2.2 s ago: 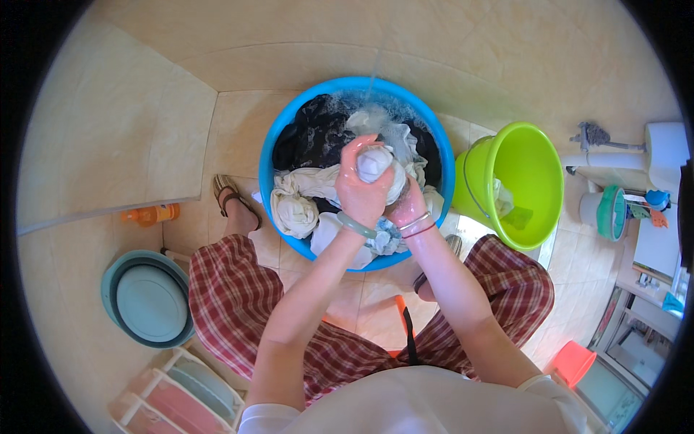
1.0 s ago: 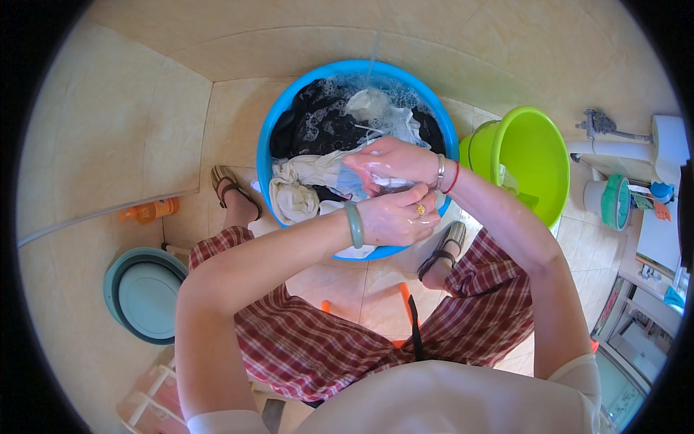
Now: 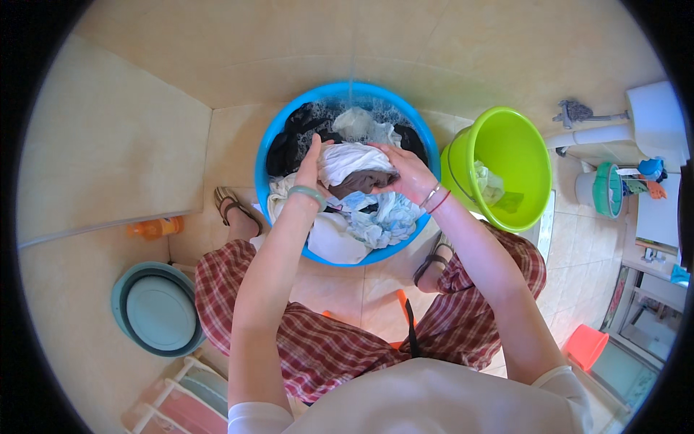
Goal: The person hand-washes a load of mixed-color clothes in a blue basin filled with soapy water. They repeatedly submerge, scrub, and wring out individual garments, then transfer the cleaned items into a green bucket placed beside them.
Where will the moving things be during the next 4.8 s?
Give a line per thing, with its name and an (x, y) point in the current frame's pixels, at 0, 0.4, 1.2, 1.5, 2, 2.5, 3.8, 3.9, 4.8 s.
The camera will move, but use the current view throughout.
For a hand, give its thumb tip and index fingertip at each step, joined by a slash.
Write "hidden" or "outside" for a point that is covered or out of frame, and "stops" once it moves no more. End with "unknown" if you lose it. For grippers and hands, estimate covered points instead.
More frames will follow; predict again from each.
white and brown garment: (359, 169) (366, 166) (504, 153) (522, 163) hidden hidden hidden hidden hidden
small cream cloth: (354, 123) (354, 123) (354, 123) (354, 123) (354, 123) (356, 134) (347, 127) (352, 132) (342, 144)
left hand: (321, 138)/(335, 140) (321, 143)/(354, 147) (485, 159)/(470, 127) (511, 174)/(489, 140) (382, 149)/(381, 139) (328, 154)/(330, 136) (318, 124)/(337, 118) (326, 127)/(345, 125) (330, 123)/(356, 125)
right hand: (385, 141)/(368, 147) (394, 141)/(382, 141) (519, 126)/(514, 126) (534, 150)/(531, 149) (432, 124)/(428, 117) (360, 140)/(359, 134) (365, 122)/(366, 117) (361, 129)/(367, 123) (314, 166)/(323, 160)

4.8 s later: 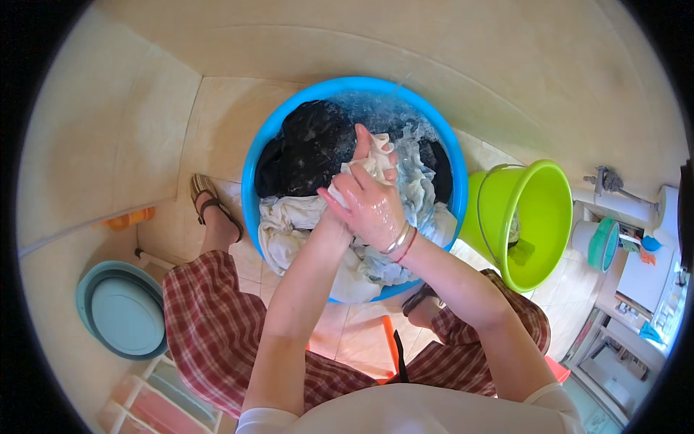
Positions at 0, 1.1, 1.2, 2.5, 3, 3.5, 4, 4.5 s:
small cream cloth: (370, 166) (366, 150) (362, 147) (393, 187) (511, 144) (465, 142) (372, 133) (362, 144)
left hand: (354, 129)/(387, 140) (357, 138)/(362, 140) (354, 136)/(361, 138) (370, 151)/(383, 154) (483, 62)/(463, 54) (430, 73)/(429, 76) (363, 131)/(355, 117) (356, 139)/(359, 138)
right hand: (329, 193)/(344, 188) (371, 148)/(375, 142) (364, 148)/(369, 141) (424, 117)/(409, 116) (601, 39)/(577, 4) (587, 45)/outside (376, 137)/(385, 116) (369, 144)/(375, 136)

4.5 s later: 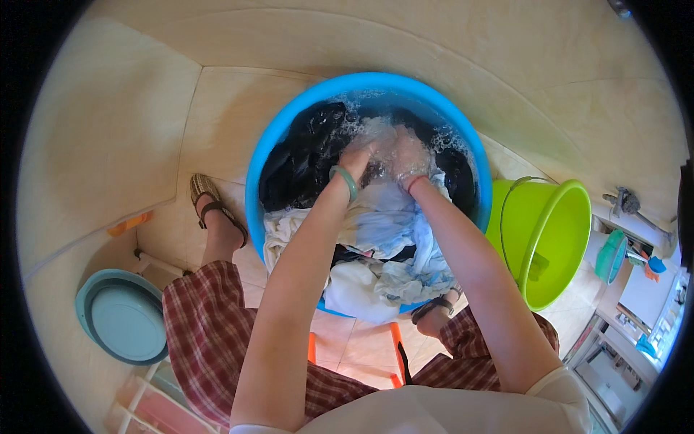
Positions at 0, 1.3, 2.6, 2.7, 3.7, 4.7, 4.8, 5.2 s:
small cream cloth: (381, 145) (408, 209) (558, 227) (551, 237) (538, 246) stops
white printed T-shirt with blue sleeves: (360, 225) (360, 225) (360, 225) (350, 253) (525, 353) (378, 176) (373, 172) (383, 181)
left hand: (373, 137)/(375, 136) (377, 178)/(397, 187) (462, 219)/(461, 198) (410, 220)/(410, 189) unknown
right hand: (386, 143)/(394, 134) (406, 215)/(407, 207) (563, 226)/(576, 211) (562, 230)/(578, 221) (521, 184)/(505, 157) (381, 150)/(390, 136) (381, 154)/(386, 147) (392, 166)/(385, 166)

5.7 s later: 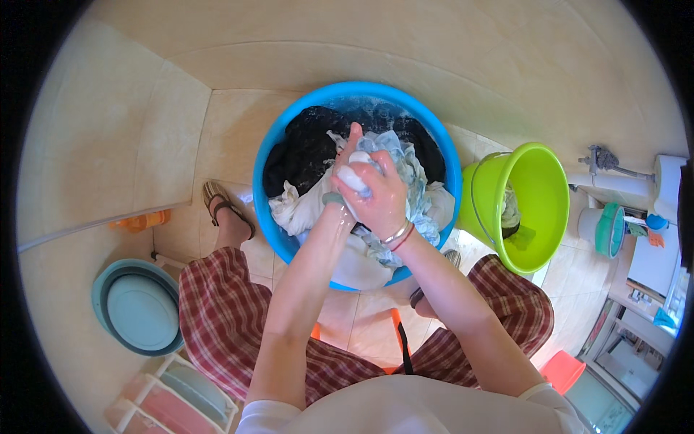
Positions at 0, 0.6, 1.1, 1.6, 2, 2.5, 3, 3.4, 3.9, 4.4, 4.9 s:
white printed T-shirt with blue sleeves: (358, 179) (382, 187) (421, 186) (363, 190) (393, 142) (355, 142) (356, 143) (364, 168) (371, 168) (382, 153) (368, 169)
left hand: (352, 130)/(375, 142) (382, 165)/(362, 147) (357, 196)/(344, 166) (364, 177)/(366, 168) (361, 174)/(347, 157) (353, 152)/(345, 128) (359, 142)/(352, 134) (355, 145)/(353, 120) (362, 138)/(383, 148) (358, 135)/(360, 136) (363, 157)/(362, 144)
right hand: (338, 182)/(350, 170) (413, 187)/(421, 160) (469, 161)/(457, 152) (372, 197)/(368, 168) (431, 131)/(430, 112) (371, 156)/(362, 133) (368, 148)/(365, 131) (361, 224)/(352, 197) (344, 181)/(354, 176) (407, 119)/(413, 118) (380, 155)/(368, 138)

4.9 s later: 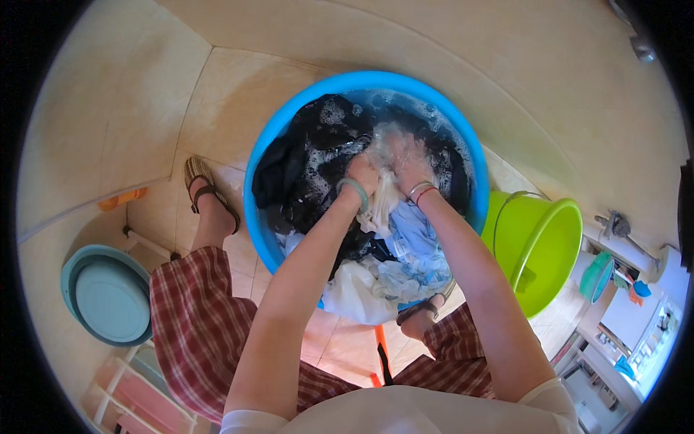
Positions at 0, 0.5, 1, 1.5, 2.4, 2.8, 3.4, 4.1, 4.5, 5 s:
white printed T-shirt with blue sleeves: (383, 178) (389, 172) (421, 209) (402, 201) (385, 165) (392, 164) (419, 203) (401, 206) (427, 192) (535, 171)
left hand: (378, 160)/(379, 143) (369, 139)/(380, 130) (415, 155)/(434, 131) (401, 164)/(404, 179) (377, 168)/(377, 134) (390, 152)/(379, 134) (412, 165)/(412, 129) (390, 172)/(395, 177) (381, 195)/(355, 156) (429, 193)/(413, 160)
right hand: (397, 160)/(387, 138) (401, 198)/(392, 182) (384, 250)/(382, 230) (406, 199)/(409, 197) (388, 164)/(385, 137) (393, 145)/(389, 128) (378, 271)/(371, 252) (406, 195)/(409, 196) (469, 195)/(472, 170) (627, 262)/(670, 185)

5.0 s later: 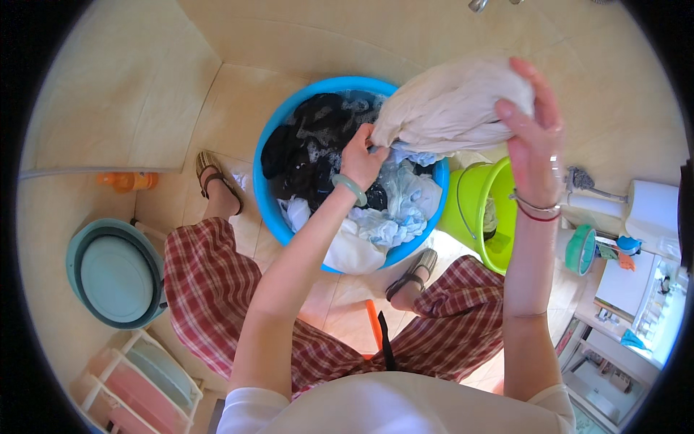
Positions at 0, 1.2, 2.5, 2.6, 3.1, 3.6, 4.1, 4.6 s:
white printed T-shirt with blue sleeves: (450, 106) (369, 152) (393, 183) (396, 193) (408, 180) (417, 190) (397, 175) (402, 195)
left hand: (394, 153)/(381, 132) (366, 181)/(363, 153) (358, 144)/(385, 144) (361, 145)/(387, 147) (382, 184)/(398, 176) (391, 178)/(420, 175) (415, 210)/(375, 163) (382, 180)/(410, 181)
right hand: (500, 107)/(512, 60) (366, 172)/(372, 155) (421, 233)/(422, 215) (421, 246)/(420, 231) (432, 146)/(432, 132) (449, 153)/(417, 142) (396, 149)/(399, 137) (444, 149)/(412, 139)

